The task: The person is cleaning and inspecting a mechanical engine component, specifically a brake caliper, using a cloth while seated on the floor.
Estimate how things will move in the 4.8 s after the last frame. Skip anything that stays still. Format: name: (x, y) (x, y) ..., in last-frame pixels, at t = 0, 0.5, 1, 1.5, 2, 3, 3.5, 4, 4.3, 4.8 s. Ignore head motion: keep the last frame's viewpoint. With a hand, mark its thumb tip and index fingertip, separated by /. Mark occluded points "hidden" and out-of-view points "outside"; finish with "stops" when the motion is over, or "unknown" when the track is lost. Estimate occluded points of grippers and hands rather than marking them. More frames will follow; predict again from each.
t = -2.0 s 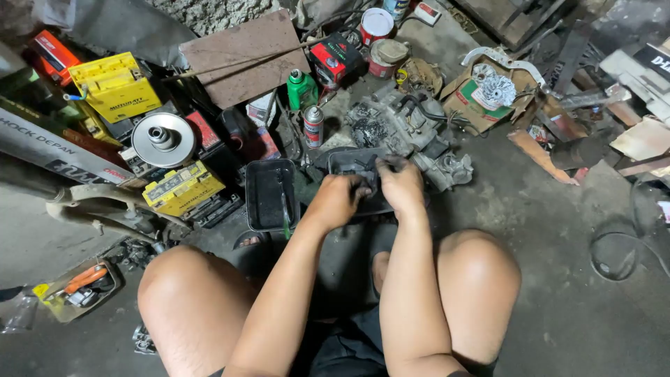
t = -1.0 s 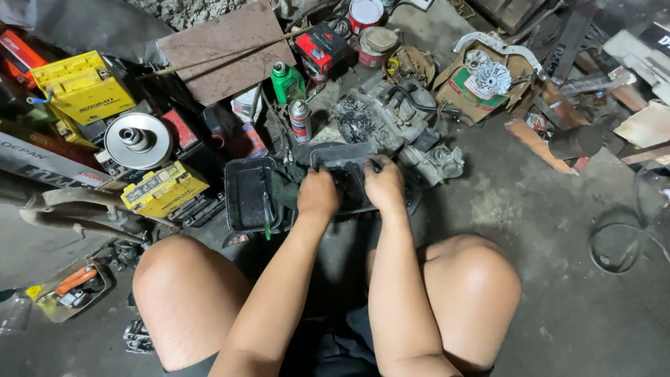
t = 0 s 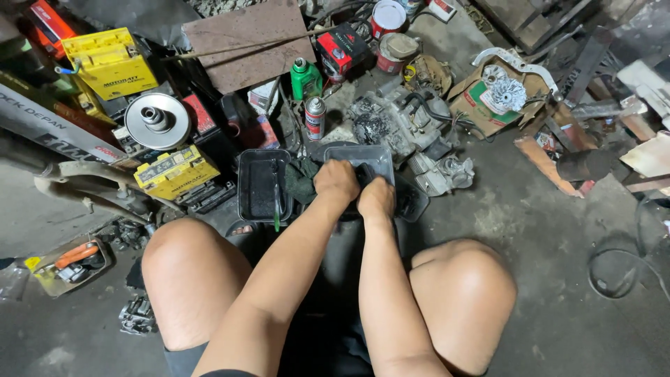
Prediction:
black metal brake caliper: (361, 178) (354, 171) (350, 162) (332, 165) (313, 168) (277, 189) (263, 192) stops
dark curved brake pad: (384, 164) (389, 157) (383, 141) (356, 126) (338, 118) (300, 144) (289, 135) (244, 185) stops
left hand: (348, 180)/(339, 178) (347, 167)/(325, 167) (333, 165)/(325, 164) (304, 156)/(292, 168) (272, 174)/(271, 136) (221, 172)/(268, 154) (200, 183)/(257, 154) (203, 184)/(250, 164) stops
right hand: (375, 188)/(374, 183) (382, 166)/(392, 164) (373, 139)/(373, 147) (355, 138)/(355, 131) (342, 135)/(354, 123) (281, 162)/(287, 147) (286, 144)/(289, 128) (249, 194)/(238, 175) (253, 195)/(243, 178) (257, 200)/(241, 186)

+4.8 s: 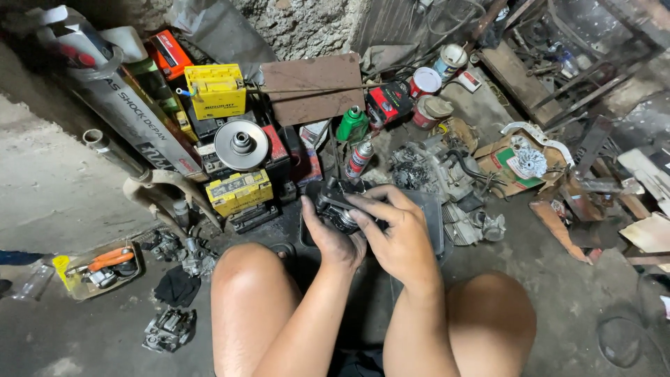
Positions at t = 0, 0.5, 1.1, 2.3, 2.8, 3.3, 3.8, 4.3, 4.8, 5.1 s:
black metal brake caliper: (337, 214) (339, 200) (331, 197) (346, 197) (351, 201) (335, 197) (349, 196) (358, 189) (360, 194) (364, 194)
dark curved brake pad: (345, 202) (343, 208) (327, 212) (338, 210) (344, 216) (333, 217) (343, 215) (351, 209) (358, 217) (362, 214)
left hand: (293, 192)/(334, 185) (294, 190)/(333, 181) (283, 193)/(313, 180) (292, 186)/(337, 175) (338, 200)/(341, 190) (300, 202)/(324, 188) (319, 198)/(324, 183) (324, 190)/(347, 178) (331, 181)/(346, 178) (340, 179)/(348, 183)
right hand: (353, 213)/(343, 199) (380, 201)/(366, 190) (369, 207)/(364, 200) (372, 200)/(375, 180) (372, 198)/(372, 184) (369, 200)/(357, 221) (365, 200)/(358, 219) (390, 188)/(387, 188) (385, 181)/(371, 185) (388, 171)/(367, 185)

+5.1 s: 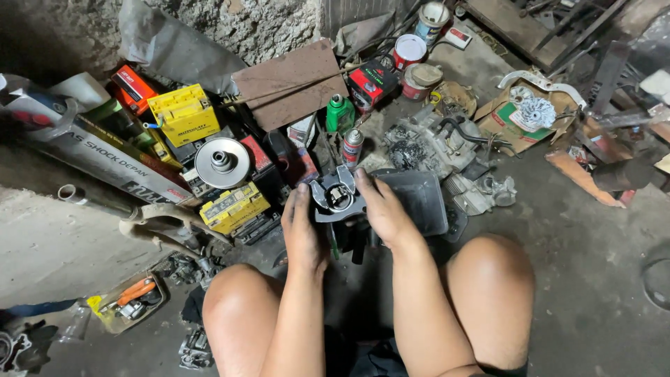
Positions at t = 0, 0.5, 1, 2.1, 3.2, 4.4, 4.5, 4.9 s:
black metal brake caliper: (335, 195) (343, 204) (347, 206) (331, 198) (331, 197) (353, 196) (357, 197) (349, 202)
dark curved brake pad: (337, 215) (349, 216) (345, 207) (337, 190) (343, 192) (372, 191) (376, 191) (358, 193)
left hand: (304, 186)/(315, 187) (355, 207)/(325, 194) (335, 207)/(330, 203) (324, 194)/(318, 196) (335, 205)/(317, 186) (348, 214)/(335, 184) (352, 215)/(338, 187) (339, 212)/(329, 197)
right hand: (353, 166)/(340, 183) (368, 179)/(365, 198) (375, 176)/(368, 207) (338, 222)/(354, 182) (333, 199)/(352, 181) (355, 192)/(371, 152) (359, 191)/(378, 151) (363, 217)/(380, 159)

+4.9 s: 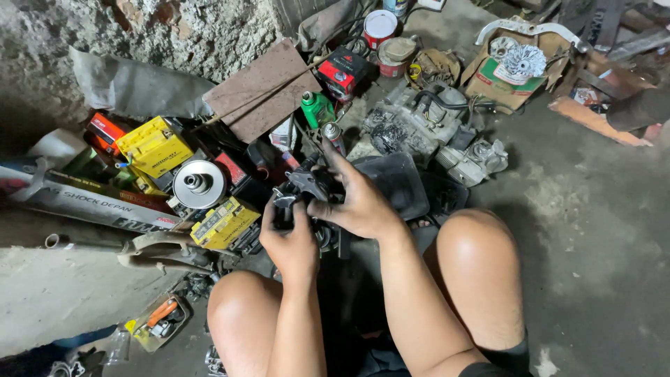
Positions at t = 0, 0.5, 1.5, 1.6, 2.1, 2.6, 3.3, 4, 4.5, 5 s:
black metal brake caliper: (301, 195) (302, 189) (294, 185) (291, 184) (293, 185) (301, 185) (310, 189) (305, 226) (304, 224) (283, 231)
dark curved brake pad: (310, 184) (311, 181) (311, 173) (308, 173) (310, 176) (319, 173) (328, 169) (305, 202) (297, 201) (279, 210)
left hand: (299, 206)/(287, 192) (291, 193)/(281, 184) (298, 196)/(283, 181) (296, 197)/(278, 183) (297, 200)/(277, 178) (298, 204)/(275, 178) (313, 204)/(292, 172) (283, 210)/(298, 178) (268, 203)/(282, 181) (243, 224)/(274, 191)
right hand: (305, 210)/(325, 145) (326, 217)/(332, 166) (303, 180)/(317, 164) (303, 181)/(315, 166) (305, 177)/(314, 169) (311, 171)/(316, 162) (310, 161)/(333, 159) (288, 209)/(308, 208) (307, 192)/(297, 188) (297, 214)/(286, 174)

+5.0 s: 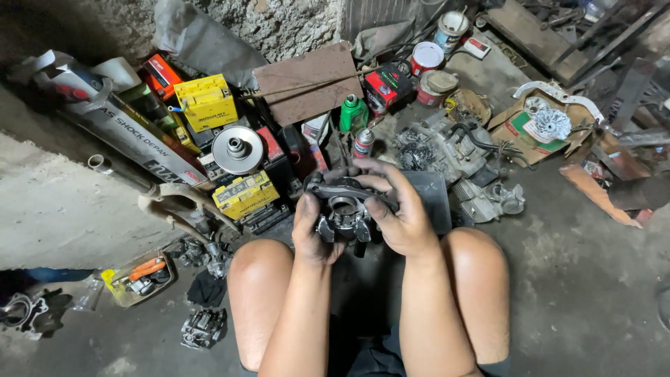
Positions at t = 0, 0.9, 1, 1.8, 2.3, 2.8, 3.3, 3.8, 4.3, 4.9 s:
black metal brake caliper: (342, 212) (348, 185) (347, 185) (338, 186) (336, 183) (331, 190) (336, 190) (348, 193) (348, 200) (348, 186)
dark curved brake pad: (343, 192) (345, 176) (346, 176) (342, 199) (339, 188) (342, 185) (342, 194) (355, 187) (366, 207) (365, 184)
left hand: (306, 196)/(337, 174) (344, 188)/(329, 172) (343, 188)/(328, 171) (319, 197)/(310, 156) (326, 188)/(319, 159) (347, 190)/(327, 171) (338, 199)/(339, 170) (339, 187)/(348, 177) (313, 176)/(341, 173) (370, 202)/(335, 167)
right hand: (369, 198)/(361, 160) (368, 197)/(365, 153) (364, 190)/(358, 153) (327, 206)/(335, 162) (340, 193)/(340, 156) (342, 191)/(339, 164) (330, 195)/(344, 163) (345, 190)/(358, 169) (363, 181)/(379, 176) (367, 172)/(384, 156)

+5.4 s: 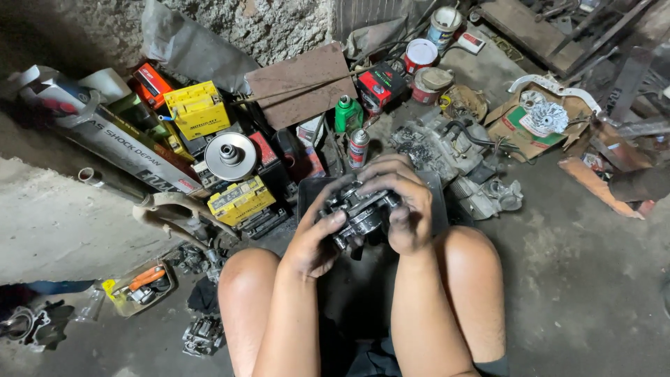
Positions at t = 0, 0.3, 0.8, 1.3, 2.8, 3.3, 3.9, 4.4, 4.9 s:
black metal brake caliper: (359, 212) (364, 208) (388, 206) (401, 206) (350, 192) (317, 196) (332, 214) (332, 217) (325, 219)
dark curved brake pad: (362, 207) (365, 218) (395, 219) (410, 219) (340, 207) (306, 209) (313, 221) (320, 219) (326, 224)
left hand: (343, 214)/(348, 178) (301, 199)/(344, 164) (397, 257)/(360, 196) (386, 258)/(370, 205) (331, 220)/(335, 203) (276, 196)/(297, 175) (291, 182)/(325, 185) (306, 183)/(303, 175) (316, 185)/(301, 176)
right hand: (408, 223)/(355, 188) (432, 215)/(382, 206) (493, 206)/(432, 208) (500, 187)/(445, 200) (405, 207)/(381, 214) (334, 204)/(341, 160) (355, 263)/(330, 155) (344, 228)/(325, 194) (343, 217)/(329, 201)

